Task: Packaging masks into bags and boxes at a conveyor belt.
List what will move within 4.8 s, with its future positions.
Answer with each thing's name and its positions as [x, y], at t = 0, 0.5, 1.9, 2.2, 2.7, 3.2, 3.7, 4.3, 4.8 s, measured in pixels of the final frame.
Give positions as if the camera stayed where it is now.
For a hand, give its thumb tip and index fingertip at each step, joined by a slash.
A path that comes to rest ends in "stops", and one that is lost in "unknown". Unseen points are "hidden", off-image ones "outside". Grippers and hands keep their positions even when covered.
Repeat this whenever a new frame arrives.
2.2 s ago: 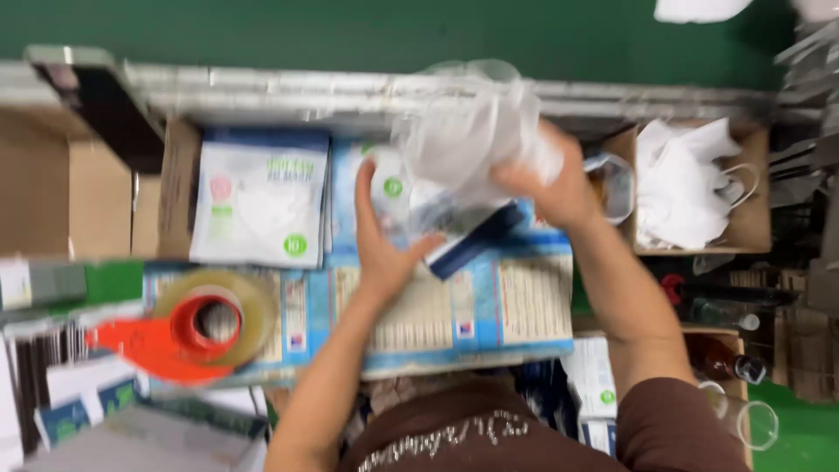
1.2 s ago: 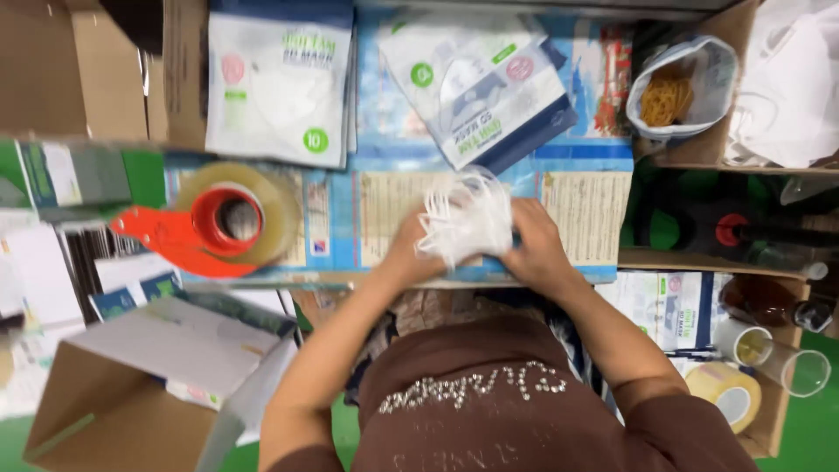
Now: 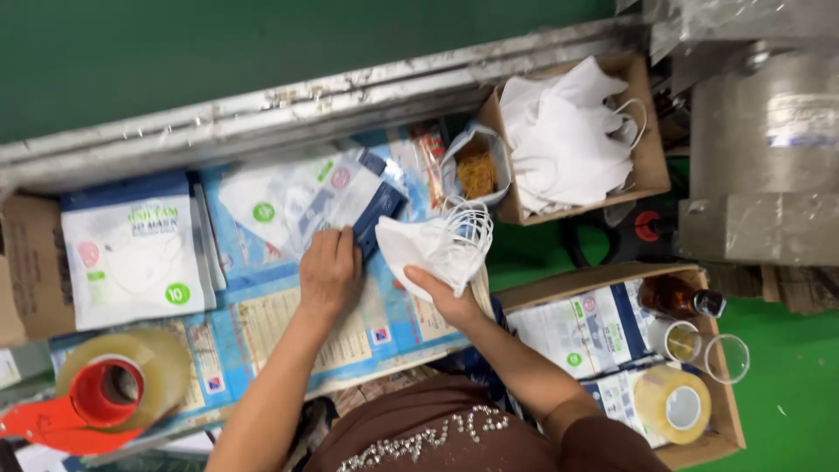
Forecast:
stack of white masks: hidden hidden hidden hidden outside [330, 176] [311, 333] [328, 374] [350, 342]
white and navy mask bag: [330, 203] [296, 227] [343, 330] [348, 332] [134, 239] [121, 259] stops
left hand: [354, 246]/[351, 231] [346, 282]/[345, 274] [320, 323]/[310, 325] [308, 300]/[307, 282] [146, 250]/[77, 233] [202, 260]/[152, 234] [326, 332]/[321, 292] [332, 345]/[325, 312] [333, 378]/[350, 344]
right hand: [409, 268]/[402, 248] [399, 279]/[381, 266] [385, 335]/[395, 330] [404, 321]/[409, 319] [239, 140]/[210, 79] unknown

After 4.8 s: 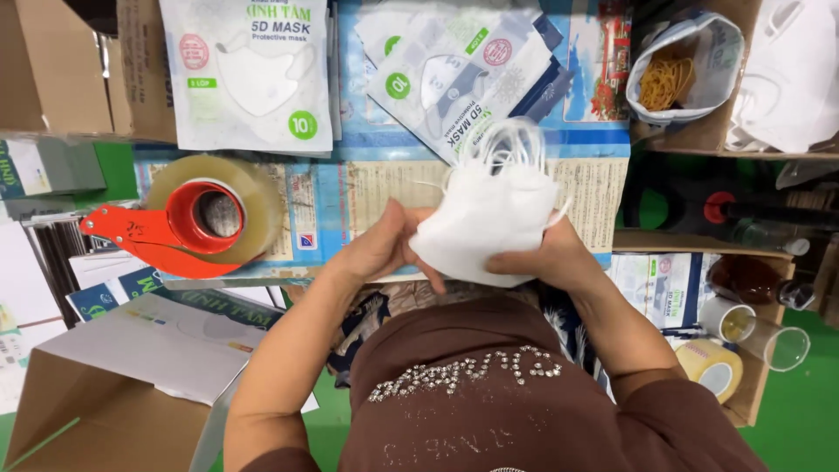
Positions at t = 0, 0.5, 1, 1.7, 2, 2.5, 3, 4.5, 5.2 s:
stack of white masks: [488, 216] [509, 277] [599, 149] [564, 183] [577, 243] hidden hidden hidden hidden
stack of white masks: hidden hidden hidden hidden hidden hidden hidden outside [427, 103]
white and navy mask bag: [461, 81] [461, 81] [455, 82] [490, 86] [493, 130] [503, 230] [516, 232] [253, 3] [237, 2]
left hand: [445, 251]/[459, 224] [478, 267]/[497, 235] [494, 150]/[497, 141] [487, 141]/[489, 131] [529, 204]/[526, 169] [544, 262]/[534, 218] [528, 226]/[516, 213] [265, 32]/outside [415, 109]/[392, 73]
right hand: [498, 266]/[491, 217] [495, 254]/[495, 197] [559, 165]/[559, 142] [531, 188]/[530, 174] [541, 202]/[539, 186] [521, 228]/[517, 219] [527, 226]/[526, 212] outside outside

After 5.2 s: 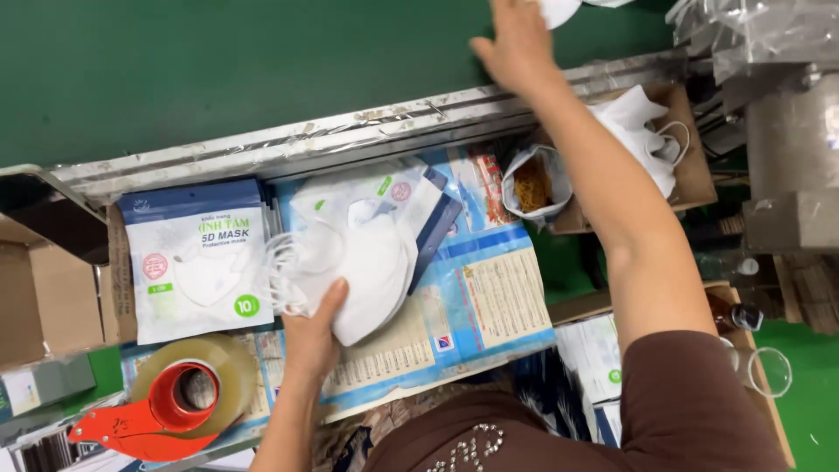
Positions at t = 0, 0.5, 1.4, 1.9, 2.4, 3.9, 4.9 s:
stack of white masks: [351, 273] [352, 288] [409, 324] [432, 347] [472, 279] [509, 276] hidden
white and navy mask bag: [400, 210] [400, 210] [400, 210] [400, 210] [400, 210] [402, 259] [468, 354]
left hand: [340, 283]/[320, 257] [340, 299]/[338, 281] [378, 364]/[382, 310] [425, 361]/[421, 327] [414, 295]/[417, 272] [443, 293]/[434, 284] [462, 341]/[454, 320]

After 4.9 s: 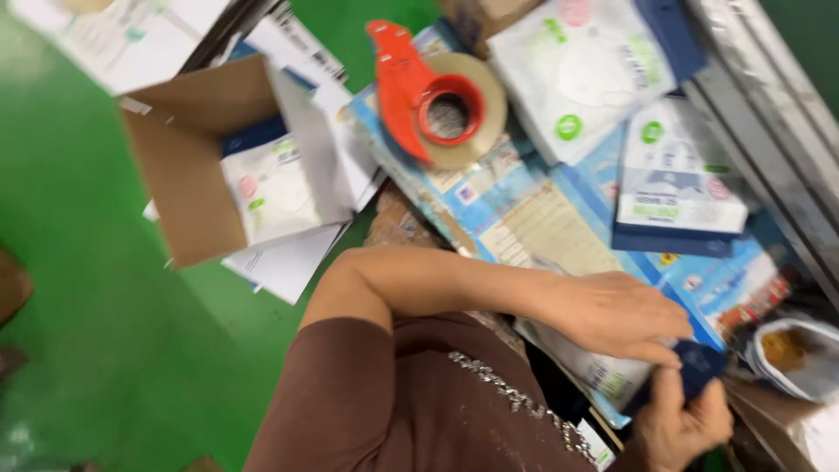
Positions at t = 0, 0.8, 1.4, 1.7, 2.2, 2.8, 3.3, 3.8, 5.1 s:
white and navy mask bag: [623, 367] [672, 44] [606, 31] [620, 197] [627, 199] [581, 143] [473, 171] [181, 144] hidden
stack of filled mask bags: hidden hidden hidden [619, 147] [619, 145] [585, 131] [514, 173] [194, 164] hidden
left hand: [667, 366]/[670, 345] [621, 51]/outside [562, 30]/[560, 4] [563, 162]/[588, 27] [532, 204]/[542, 163] [499, 163]/[521, 129] [457, 165]/[471, 151] [181, 164]/[176, 150] unknown
right hand: [667, 364]/[672, 359] [736, 105]/[689, 95] [566, 55]/[581, 37] [571, 231]/[562, 211] [571, 259]/[711, 228] [549, 225]/[651, 181] [586, 314]/[650, 220] [568, 258]/[569, 234] outside

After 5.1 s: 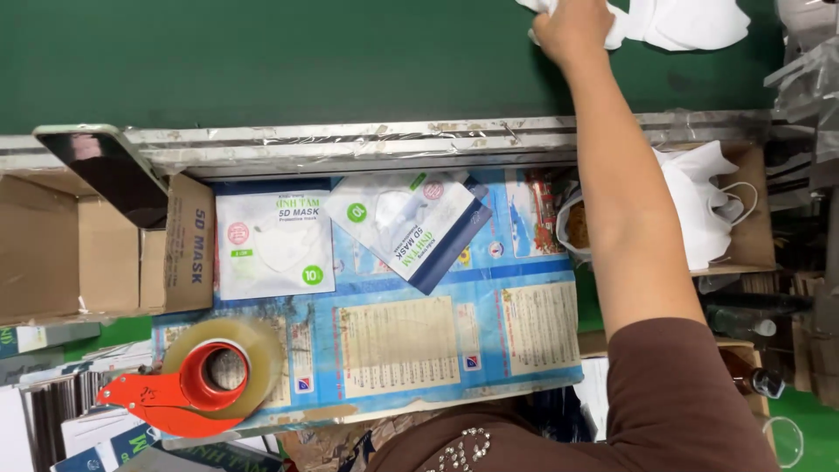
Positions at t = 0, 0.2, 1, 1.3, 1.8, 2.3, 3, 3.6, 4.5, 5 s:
stack of white masks: [577, 18] [492, 46] [416, 323] [431, 369] [488, 282] [514, 288] [511, 276] hidden hidden hidden
white and navy mask bag: [413, 226] [413, 226] [413, 226] [413, 226] [413, 226] [393, 212] [411, 255] [450, 355] [461, 378] [422, 353]
right hand: [539, 19]/outside [519, 58]/[515, 35] [445, 355]/[440, 316] [442, 349]/[438, 314] [480, 317]/[481, 281] [480, 297]/[484, 269] [467, 301]/[462, 285] [473, 353]/[469, 346] [467, 375]/[464, 366] [467, 372]/[469, 374]

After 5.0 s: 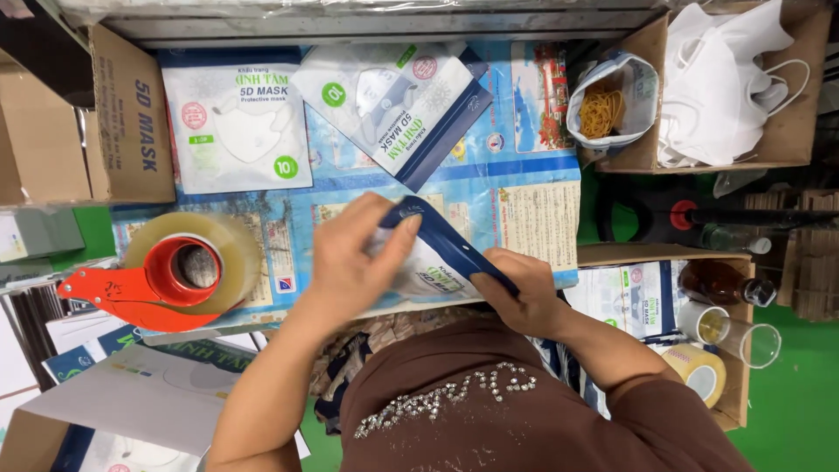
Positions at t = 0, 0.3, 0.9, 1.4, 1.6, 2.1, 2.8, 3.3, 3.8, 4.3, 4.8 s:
stack of white masks: hidden hidden hidden hidden hidden hidden hidden outside outside [416, 235] [439, 275]
white and navy mask bag: [433, 256] [381, 220] [241, 136] [249, 138] stops
white and navy mask bag: [396, 108] [396, 108] [420, 163] [446, 185] [451, 248] [440, 149] [473, 140] [463, 135] [473, 128] stops
white and navy mask bag: hidden hidden [373, 84] [387, 99] [407, 137] hidden hidden hidden hidden hidden hidden
left hand: [416, 233]/[406, 222] [331, 196]/[324, 194] [265, 134]/[230, 108] [400, 207]/[388, 197] [419, 228]/[421, 219] [416, 184]/[384, 165] [487, 224]/[458, 160] [485, 211]/[465, 137] [439, 220]/[408, 151] [425, 264]/[426, 228] [425, 287]/[416, 240]
right hand: [479, 278]/[482, 280] [449, 227]/[440, 210] [430, 190]/[433, 146] [388, 159]/[394, 92] [408, 195]/[418, 140] [453, 186]/[460, 134] [417, 130]/[425, 73] [435, 33]/outside outside [430, 264]/[434, 207] [452, 283]/[452, 251]

